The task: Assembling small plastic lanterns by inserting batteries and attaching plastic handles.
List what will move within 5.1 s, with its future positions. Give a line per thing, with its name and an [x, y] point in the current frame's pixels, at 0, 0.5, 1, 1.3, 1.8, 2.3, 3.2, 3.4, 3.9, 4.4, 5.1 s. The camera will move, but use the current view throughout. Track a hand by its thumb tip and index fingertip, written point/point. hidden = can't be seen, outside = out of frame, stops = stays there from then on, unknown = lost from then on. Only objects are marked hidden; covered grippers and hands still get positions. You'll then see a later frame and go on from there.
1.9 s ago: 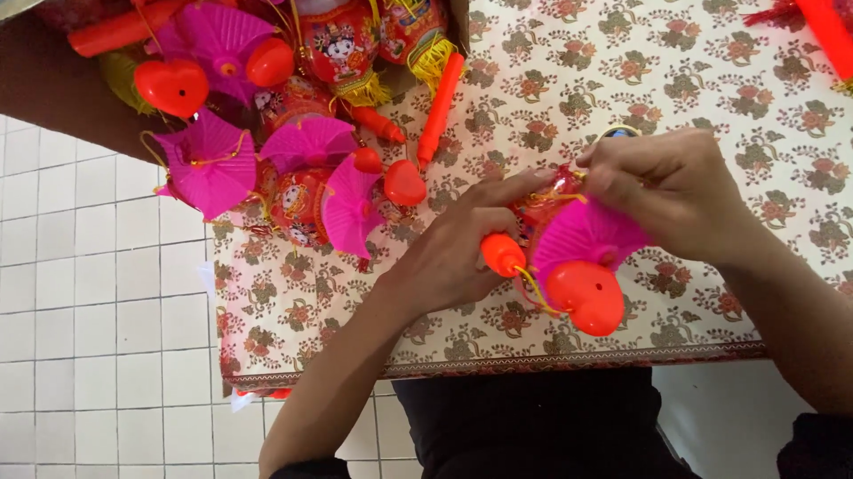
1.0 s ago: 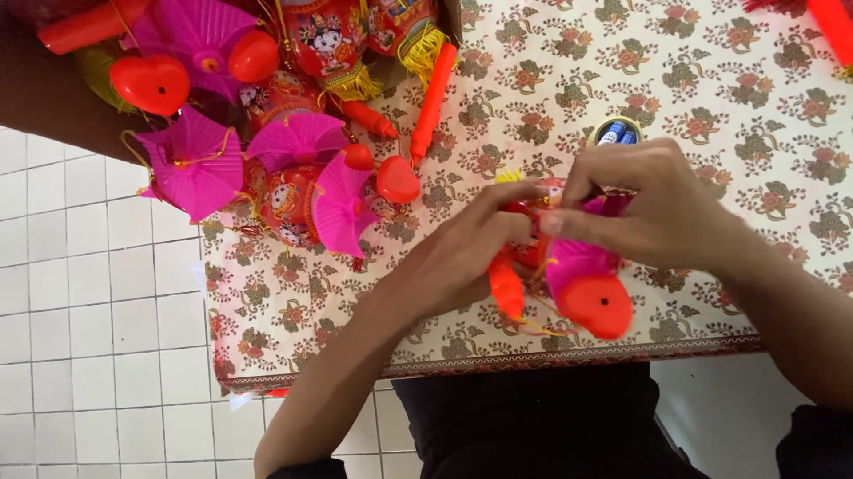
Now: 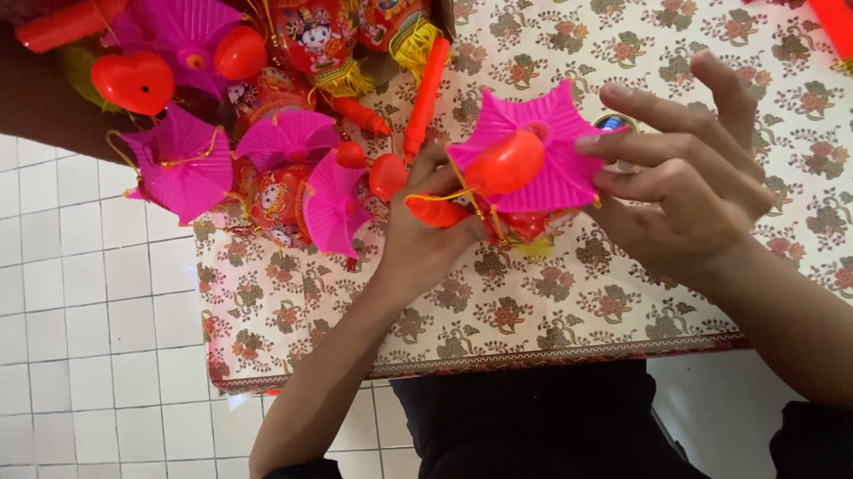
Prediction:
red plastic lantern with pink roof and attached orange handle: [522, 173] [521, 161] [519, 161] [516, 161] [507, 152] [453, 144] [462, 147] [439, 134] [449, 132] [438, 130] [450, 135]
left hand: [497, 221]/[491, 166] [507, 213]/[473, 164] [496, 213]/[469, 155] [504, 214]/[458, 147] [502, 212]/[454, 141] [414, 200]/[404, 122] [421, 208]/[403, 138] [394, 196]/[383, 130] [422, 203]/[398, 127] [413, 204]/[394, 135] [440, 196]/[399, 131]
right hand: [566, 169]/[601, 184] [529, 197]/[547, 191] [544, 181]/[550, 169] [538, 190]/[527, 196] [595, 161]/[627, 127] [531, 211]/[514, 211] [524, 236]/[533, 251] [513, 246]/[514, 257] [518, 250]/[523, 227] [498, 251]/[515, 255] [501, 238]/[519, 242]

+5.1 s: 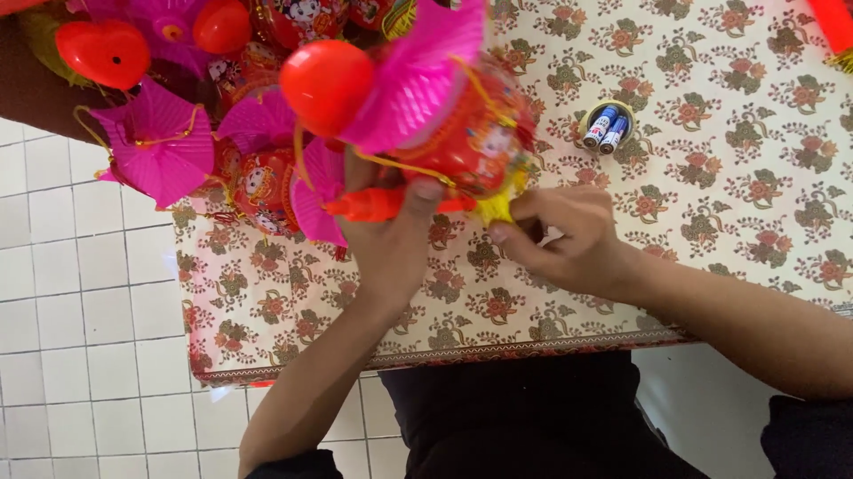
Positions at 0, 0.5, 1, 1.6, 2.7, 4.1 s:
red plastic lantern with pink roof and attached orange handle: [446, 117] [440, 115] [422, 111] [476, 162] [426, 132] [434, 128]
left hand: [437, 181]/[393, 112] [409, 177]/[384, 110] [354, 161]/[375, 122] [388, 183]/[397, 167] [369, 181]/[364, 157] [362, 153]/[359, 103]
right hand: [497, 227]/[514, 231] [516, 202]/[538, 181] [508, 229]/[534, 245] [524, 220]/[541, 237] [488, 263]/[503, 267] [509, 237]/[532, 245]

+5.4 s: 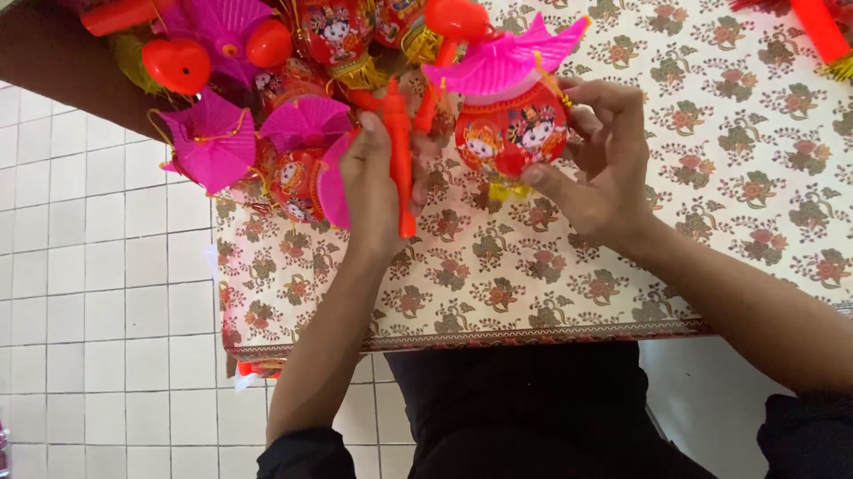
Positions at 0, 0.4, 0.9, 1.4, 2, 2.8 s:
red plastic lantern with pink roof and attached orange handle: [509, 117] [511, 113] [506, 108] [507, 114] [510, 115] [555, 54]
left hand: [369, 119]/[419, 109] [373, 120]/[436, 151] [446, 131]/[439, 112] [395, 136]/[441, 110] [405, 139]/[429, 110] [498, 105]/[501, 77]
right hand: [529, 165]/[569, 103] [527, 153]/[575, 98] [521, 157]/[564, 99] [523, 156]/[569, 100] [525, 153]/[572, 99] [567, 90]/[618, 26]

